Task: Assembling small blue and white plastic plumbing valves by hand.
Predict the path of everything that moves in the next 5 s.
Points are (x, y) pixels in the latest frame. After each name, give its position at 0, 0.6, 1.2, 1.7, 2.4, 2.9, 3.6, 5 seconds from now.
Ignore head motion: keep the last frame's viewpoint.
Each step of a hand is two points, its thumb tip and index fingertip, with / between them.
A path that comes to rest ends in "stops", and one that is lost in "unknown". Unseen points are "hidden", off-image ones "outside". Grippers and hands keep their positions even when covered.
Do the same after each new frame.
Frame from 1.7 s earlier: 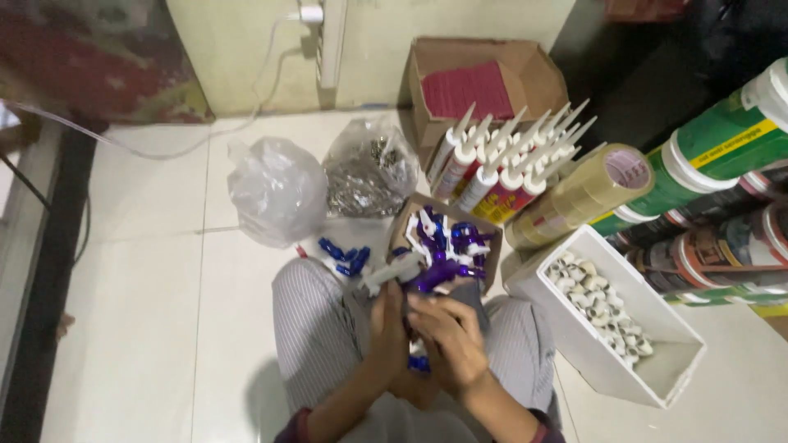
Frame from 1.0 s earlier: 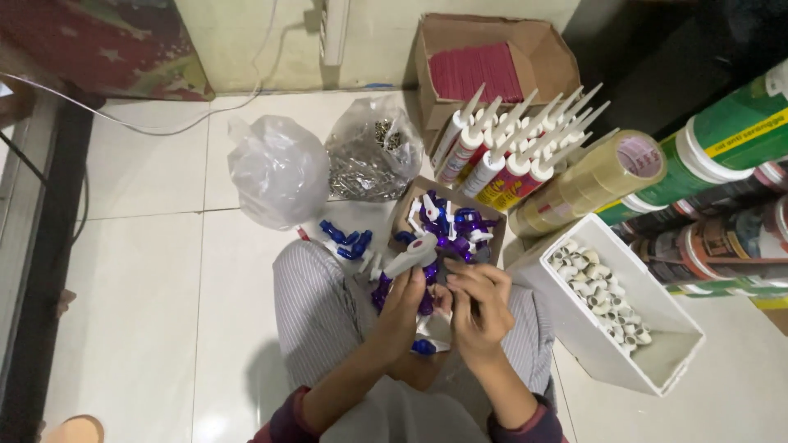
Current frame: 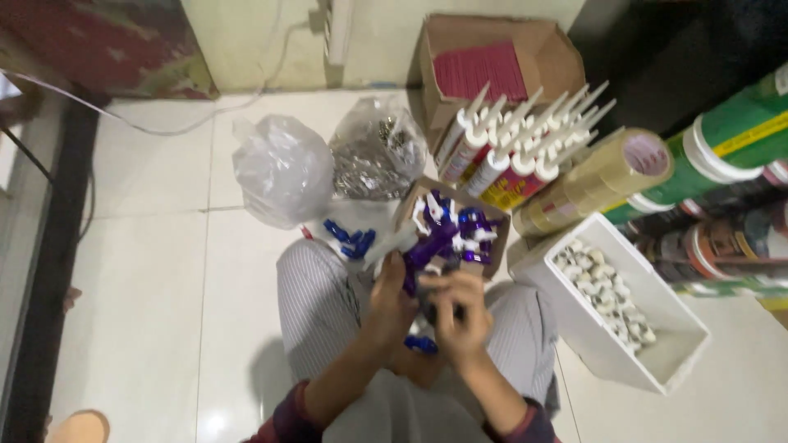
purple plastic tap with white handle: (416, 251) (402, 243) (425, 261) (438, 262) (440, 289) (420, 310) (413, 272) (411, 282)
dark grey cloth: (443, 299) (475, 292) (462, 275) (459, 288) (486, 280) (463, 286) (422, 325) (431, 289)
left hand: (407, 231)/(406, 227) (386, 252)/(402, 254) (405, 258)/(435, 246) (456, 324)/(433, 287) (453, 322)/(436, 269) (417, 317)/(415, 284) (409, 268)/(404, 272) (419, 289)/(423, 284)
right hand: (436, 284)/(437, 300) (493, 278)/(510, 276) (436, 299)/(444, 303) (465, 298)/(462, 306) (493, 271)/(498, 275) (465, 275)/(447, 262) (429, 329)/(430, 322) (423, 291)/(433, 281)

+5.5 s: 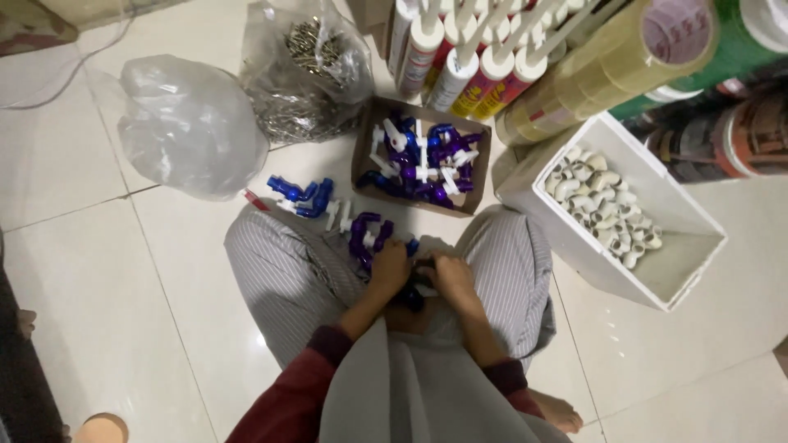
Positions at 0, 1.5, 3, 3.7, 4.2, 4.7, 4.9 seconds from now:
blue plastic tap with white handle: (408, 251) (383, 304) (357, 301) (343, 273) (365, 260) (361, 285) (368, 285)
dark grey cloth: (426, 265) (446, 330) (414, 335) (425, 336) (406, 316) (424, 299) (418, 304)
left hand: (411, 259)/(401, 250) (383, 305)/(408, 302) (334, 317)/(378, 294) (309, 278)/(343, 248) (334, 277)/(337, 232) (390, 291)/(344, 229) (309, 311)/(351, 219)
right hand: (423, 272)/(430, 260) (437, 334)/(436, 301) (396, 351)/(388, 320) (430, 331)/(427, 350) (389, 308)/(395, 307) (416, 304)/(436, 289) (408, 303)/(423, 290)

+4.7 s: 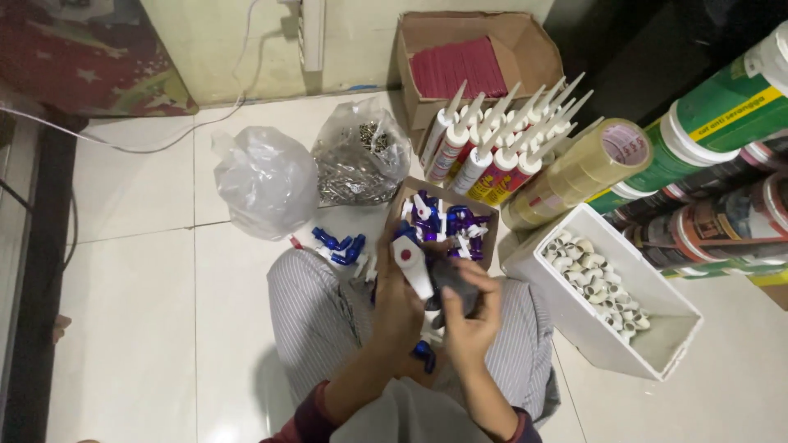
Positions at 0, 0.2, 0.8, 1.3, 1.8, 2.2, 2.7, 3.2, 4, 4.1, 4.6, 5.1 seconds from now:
blue plastic tap with white handle: (412, 258) (417, 261) (427, 258) (411, 271) (425, 272) (424, 284) (390, 262) (421, 264) (414, 298) (405, 288) (389, 280) (390, 262)
dark grey cloth: (453, 285) (447, 292) (425, 295) (444, 303) (491, 320) (476, 281) (508, 284) (417, 321) (488, 254) (488, 275) (434, 296) (422, 291)
left hand: (433, 263)/(405, 220) (375, 269)/(407, 220) (387, 265)/(447, 243) (378, 280)/(451, 252) (410, 300)/(433, 241) (423, 314)/(428, 271) (380, 265)/(386, 247) (384, 282)/(420, 274) (415, 338)/(403, 283) (401, 323)/(399, 277) (352, 278)/(396, 266) (384, 274)/(397, 244)
right hand: (446, 289)/(463, 278) (439, 291)/(452, 282) (413, 300)/(417, 287) (443, 296)/(440, 291) (486, 315)/(498, 309) (466, 286)/(467, 266) (505, 266)/(511, 257) (400, 325)/(412, 313) (481, 252)/(477, 232) (480, 261)/(486, 252) (429, 287)/(438, 283) (394, 319)/(388, 311)

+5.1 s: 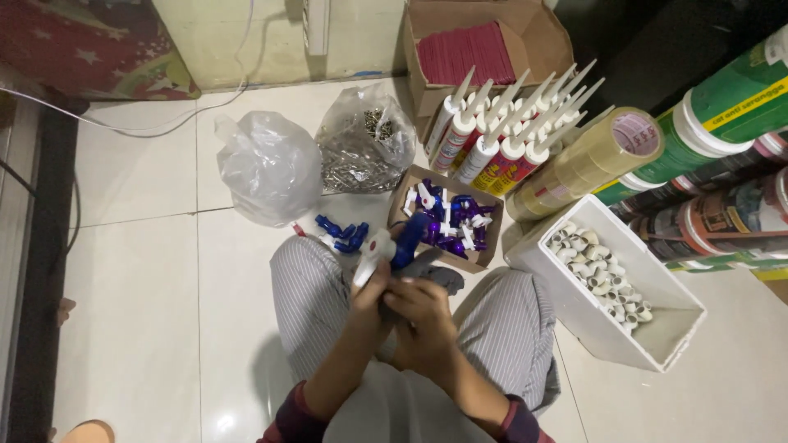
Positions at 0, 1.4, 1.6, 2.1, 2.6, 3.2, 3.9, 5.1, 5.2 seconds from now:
blue plastic tap with white handle: (394, 249) (391, 239) (405, 238) (433, 242) (456, 204) (451, 192) stops
purple plastic tap with white handle: (389, 269) (389, 269) (389, 269) (389, 269) (389, 269) (394, 252) (386, 244) (419, 235) (433, 239)
dark grey cloth: (425, 278) (431, 286) (428, 305) (437, 304) (437, 304) (437, 304) (430, 291) (458, 262) (464, 261)
left hand: (389, 259)/(402, 230) (372, 236)/(398, 259) (400, 237)/(406, 251) (430, 235)/(419, 236) (455, 197)/(452, 194) (392, 242)/(390, 228) (394, 251)/(388, 229) (411, 243)/(418, 219) (421, 249)/(431, 226)
right hand: (398, 305)/(392, 297) (442, 302)/(430, 293) (435, 312)/(431, 296) (454, 261)/(453, 237) (462, 207)/(470, 204) (423, 271)/(425, 258) (440, 299)/(440, 283) (442, 260)/(453, 249) (464, 251)/(468, 236)

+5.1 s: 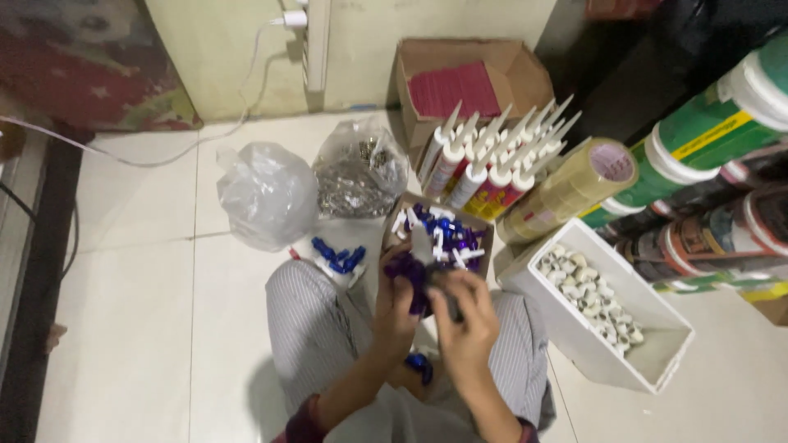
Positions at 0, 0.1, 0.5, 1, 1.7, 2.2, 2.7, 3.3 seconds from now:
purple plastic tap with white handle: (410, 266) (423, 269) (423, 277) (399, 275) (395, 278) (401, 275) (406, 289) (406, 269)
dark grey cloth: (447, 293) (453, 291) (461, 292) (474, 286) (427, 293) (430, 293) (432, 291) (421, 305)
left hand: (402, 274)/(408, 250) (412, 279)/(421, 256) (440, 293)/(428, 252) (392, 279)/(404, 268) (389, 270)/(408, 283) (398, 265)/(422, 274) (399, 268)/(410, 302) (413, 271)/(421, 247)
right hand: (432, 290)/(443, 279) (453, 281)/(457, 266) (463, 272)/(464, 255) (482, 262)/(480, 245) (416, 296)/(412, 286) (426, 312)/(412, 293) (429, 282)/(422, 273) (419, 288)/(417, 275)

